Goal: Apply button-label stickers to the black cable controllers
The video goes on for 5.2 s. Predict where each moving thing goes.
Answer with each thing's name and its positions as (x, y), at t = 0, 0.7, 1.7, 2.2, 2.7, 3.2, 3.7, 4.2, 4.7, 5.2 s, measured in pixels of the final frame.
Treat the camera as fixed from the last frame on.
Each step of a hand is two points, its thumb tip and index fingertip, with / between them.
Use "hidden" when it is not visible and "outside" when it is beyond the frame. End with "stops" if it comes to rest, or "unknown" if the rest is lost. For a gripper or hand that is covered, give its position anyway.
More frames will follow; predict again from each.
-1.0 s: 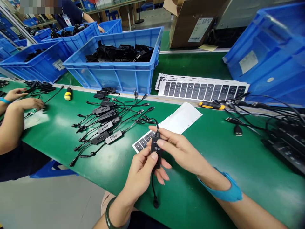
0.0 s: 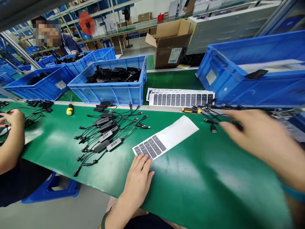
black cable controller: (114, 144) (114, 143) (152, 144) (151, 145) (151, 145) (152, 145) (153, 147) (153, 145) (153, 148) (261, 121)
black button-label sticker: (159, 143) (184, 109) (153, 144) (152, 145) (152, 145) (153, 146) (154, 147) (153, 144) (153, 146) hidden
white sticker backing sheet: (167, 137) (167, 127) (167, 127) (167, 127) (167, 127) (167, 127) (167, 127) (167, 127) (167, 127) (162, 135)
left hand: (151, 171)/(153, 159) (114, 149)/(114, 141) (160, 157)/(156, 141) (159, 158)/(155, 141) (159, 157)/(155, 141) (158, 154)/(157, 141) (160, 154)/(157, 141) (164, 154)/(161, 149) (156, 145)/(158, 147) (146, 169)/(150, 156)
right hand: (204, 127)/(200, 121) (187, 108)/(194, 107) (151, 136)/(153, 134) (150, 137)/(152, 135) (151, 138)/(152, 135) (151, 137)/(152, 135) (152, 138)/(152, 135) (146, 146)/(146, 136) (149, 141)/(143, 132) (251, 114)/(261, 109)

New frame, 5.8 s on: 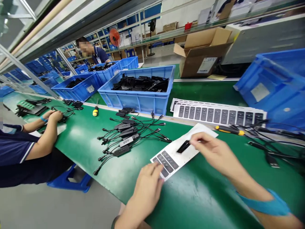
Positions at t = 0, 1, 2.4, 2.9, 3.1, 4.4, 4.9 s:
black cable controller: (122, 151) (177, 162) (177, 164) (177, 165) (178, 165) hidden hidden
black button-label sticker: (183, 146) (182, 162) (178, 165) (178, 166) (177, 164) hidden hidden
white sticker backing sheet: (182, 150) (190, 141) (190, 141) (190, 141) (190, 141) (186, 148) (184, 144)
left hand: (156, 176)/(162, 164) (188, 178)/(179, 156) (187, 177)/(182, 158) (188, 178)/(178, 158) (192, 183)/(184, 163) (163, 177)/(169, 172) (166, 180)/(170, 175)
right hand: (189, 141)/(192, 145) (181, 151)/(184, 152) (175, 155)/(178, 154) (175, 156)/(178, 151) (172, 171)/(169, 144) unknown

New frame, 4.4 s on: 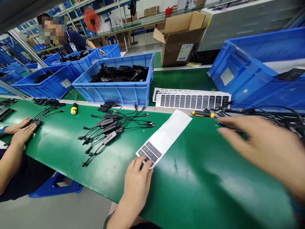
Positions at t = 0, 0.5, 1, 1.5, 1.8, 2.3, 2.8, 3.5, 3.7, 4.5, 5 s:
black cable controller: (110, 137) (110, 137) (110, 137) (110, 137) (108, 140) (152, 147) (156, 151) (156, 151) (156, 151) (155, 151) (153, 154)
black button-label sticker: (153, 149) (153, 149) (151, 149) (160, 130) (179, 122) (161, 147) (157, 151) (156, 152) (157, 152) (155, 150) (153, 152)
white sticker backing sheet: (164, 137) (163, 134) (174, 139) (163, 139) (168, 130) stops
left hand: (147, 167)/(152, 161) (150, 169)/(154, 164) (141, 166)/(148, 158) (133, 155)/(136, 148) (109, 144)/(107, 137) (157, 156)/(155, 145) (165, 165)/(161, 145) (164, 164)/(161, 145) (164, 162)/(160, 145) (169, 168)/(163, 153) (158, 153)/(161, 154)

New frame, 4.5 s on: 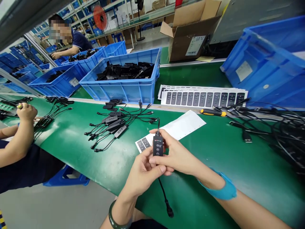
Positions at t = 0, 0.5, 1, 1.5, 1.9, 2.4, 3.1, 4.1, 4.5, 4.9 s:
black cable controller: (158, 149) (156, 152) outside hidden hidden hidden hidden hidden hidden hidden
black cable controller: (121, 130) (121, 130) (121, 130) (121, 130) (121, 130) (130, 138) (153, 147) stops
black button-label sticker: (146, 143) (146, 143) (146, 143) (146, 143) (146, 145) (167, 133) (156, 148) (154, 149) stops
white sticker backing sheet: (173, 130) (173, 130) (175, 136) (171, 133) (169, 132) (168, 129) stops
left hand: (172, 166)/(166, 151) (161, 150)/(165, 152) (153, 158)/(154, 151) (144, 163)/(150, 157) (143, 160)/(150, 158) (135, 142)/(132, 140) (163, 162)/(160, 144) (162, 163)/(159, 144) (160, 159)/(159, 144) (161, 159)/(158, 144)
right hand: (151, 158)/(149, 134) (155, 146)/(148, 134) outside/(303, 86) (157, 139)/(151, 137) (149, 136)/(149, 141) (175, 125)/(176, 126) (153, 139)/(155, 138) (151, 140)/(154, 139) (152, 141)/(153, 139) (152, 142)/(154, 133)

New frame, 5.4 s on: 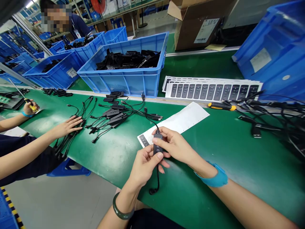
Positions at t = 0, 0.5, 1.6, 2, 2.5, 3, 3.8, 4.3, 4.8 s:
black cable controller: (118, 120) (118, 120) (118, 120) (118, 120) (124, 129) (139, 137) (163, 150) stops
black button-label sticker: (144, 141) (144, 141) (144, 141) (149, 147) (161, 148) (172, 134) (161, 146) stops
white sticker backing sheet: (175, 124) (175, 124) (175, 125) (185, 134) (193, 137) stops
left hand: (167, 152)/(166, 152) (159, 145)/(165, 147) (145, 149)/(141, 132) (148, 151)/(142, 128) (135, 140)/(136, 131) (142, 135)/(144, 137) (168, 160)/(163, 139) (167, 160)/(164, 140) (168, 156)/(164, 140)
right hand: (152, 139)/(153, 137) (153, 141)/(148, 132) (151, 138)/(144, 134) (148, 137)/(146, 141) (172, 134)/(173, 138) (179, 128)/(180, 125) (158, 135)/(161, 134) stops

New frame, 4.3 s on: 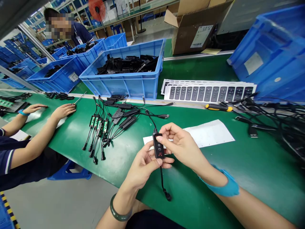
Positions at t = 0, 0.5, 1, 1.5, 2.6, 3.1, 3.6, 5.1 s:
white sticker backing sheet: (192, 137) (192, 137) (192, 137) (192, 137) (182, 142) (210, 107) hidden hidden
left hand: (167, 159)/(163, 141) (167, 156)/(164, 140) (168, 154)/(167, 153) (160, 146)/(164, 147) (135, 149)/(136, 139) unknown
right hand: (157, 136)/(159, 135) (156, 137)/(159, 136) (151, 143)/(152, 136) (153, 143)/(148, 135) (177, 141)/(183, 117) (207, 100)/(201, 104) (214, 69)/(215, 55) unknown

